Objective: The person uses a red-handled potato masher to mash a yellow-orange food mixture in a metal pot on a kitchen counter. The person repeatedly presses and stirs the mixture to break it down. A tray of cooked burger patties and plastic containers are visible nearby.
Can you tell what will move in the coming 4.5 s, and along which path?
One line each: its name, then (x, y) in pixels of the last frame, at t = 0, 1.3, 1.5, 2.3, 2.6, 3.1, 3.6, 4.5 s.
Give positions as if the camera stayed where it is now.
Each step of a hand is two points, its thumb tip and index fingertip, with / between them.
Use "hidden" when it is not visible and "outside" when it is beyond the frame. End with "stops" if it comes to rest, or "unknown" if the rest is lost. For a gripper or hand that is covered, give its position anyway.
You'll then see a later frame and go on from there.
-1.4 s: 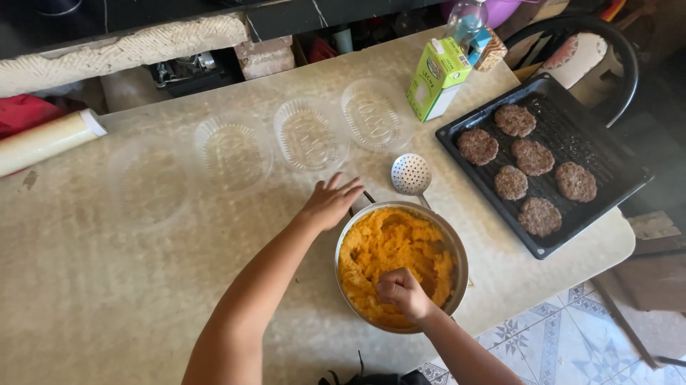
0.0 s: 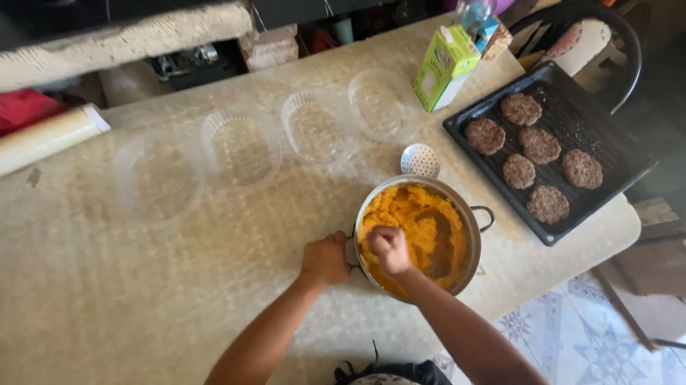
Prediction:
metal pot of orange mash: (417, 238) (416, 231) (417, 233) (420, 239) (422, 239) (405, 239) (374, 225) (375, 225)
red-handled potato masher: (382, 247) (401, 246) (406, 220) (395, 219) (402, 216) (397, 251) (373, 232) (388, 224)
left hand: (342, 257)/(340, 243) (354, 278)/(347, 259) (359, 281)/(351, 263) (373, 297)/(357, 275) (371, 296)/(356, 273) (377, 301)/(354, 286) (363, 295)/(338, 285) (367, 293)/(340, 282)
right hand: (377, 229)/(379, 244) (403, 233)/(406, 245) (428, 196)/(430, 215) (399, 214)/(402, 224) (415, 202)/(413, 217) (405, 228)/(416, 245) (368, 217)/(376, 229) (432, 192)/(434, 215)

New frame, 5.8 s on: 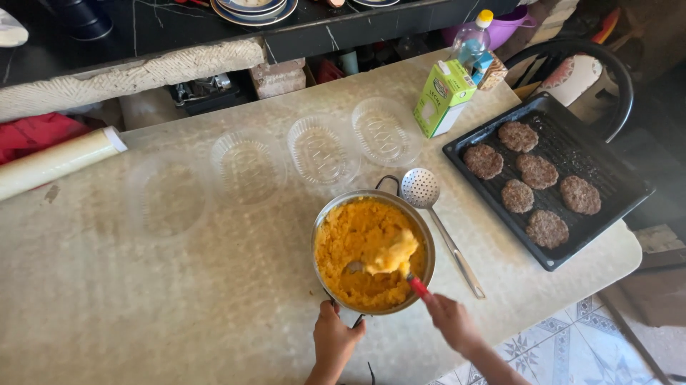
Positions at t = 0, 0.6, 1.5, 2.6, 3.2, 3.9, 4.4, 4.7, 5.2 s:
red-handled potato masher: (408, 276) (399, 269) (410, 269) (417, 242) (386, 211) (354, 229) (363, 232) (350, 219) (369, 218)
left hand: (363, 322)/(337, 311) (363, 321)/(335, 309) (362, 320)/(336, 308) (363, 320)/(335, 307) (378, 330)/(370, 329) (378, 342)/(376, 331) (335, 329)/(340, 321) (315, 306)/(324, 306) (307, 291)/(312, 296)
right hand: (428, 292)/(428, 314) (427, 295)/(429, 285) (427, 300)/(439, 296) (447, 269)/(449, 253) (402, 195)/(402, 189) (355, 199)/(358, 224) (363, 211)/(366, 225) (360, 201)/(361, 215) (375, 191)/(383, 208)

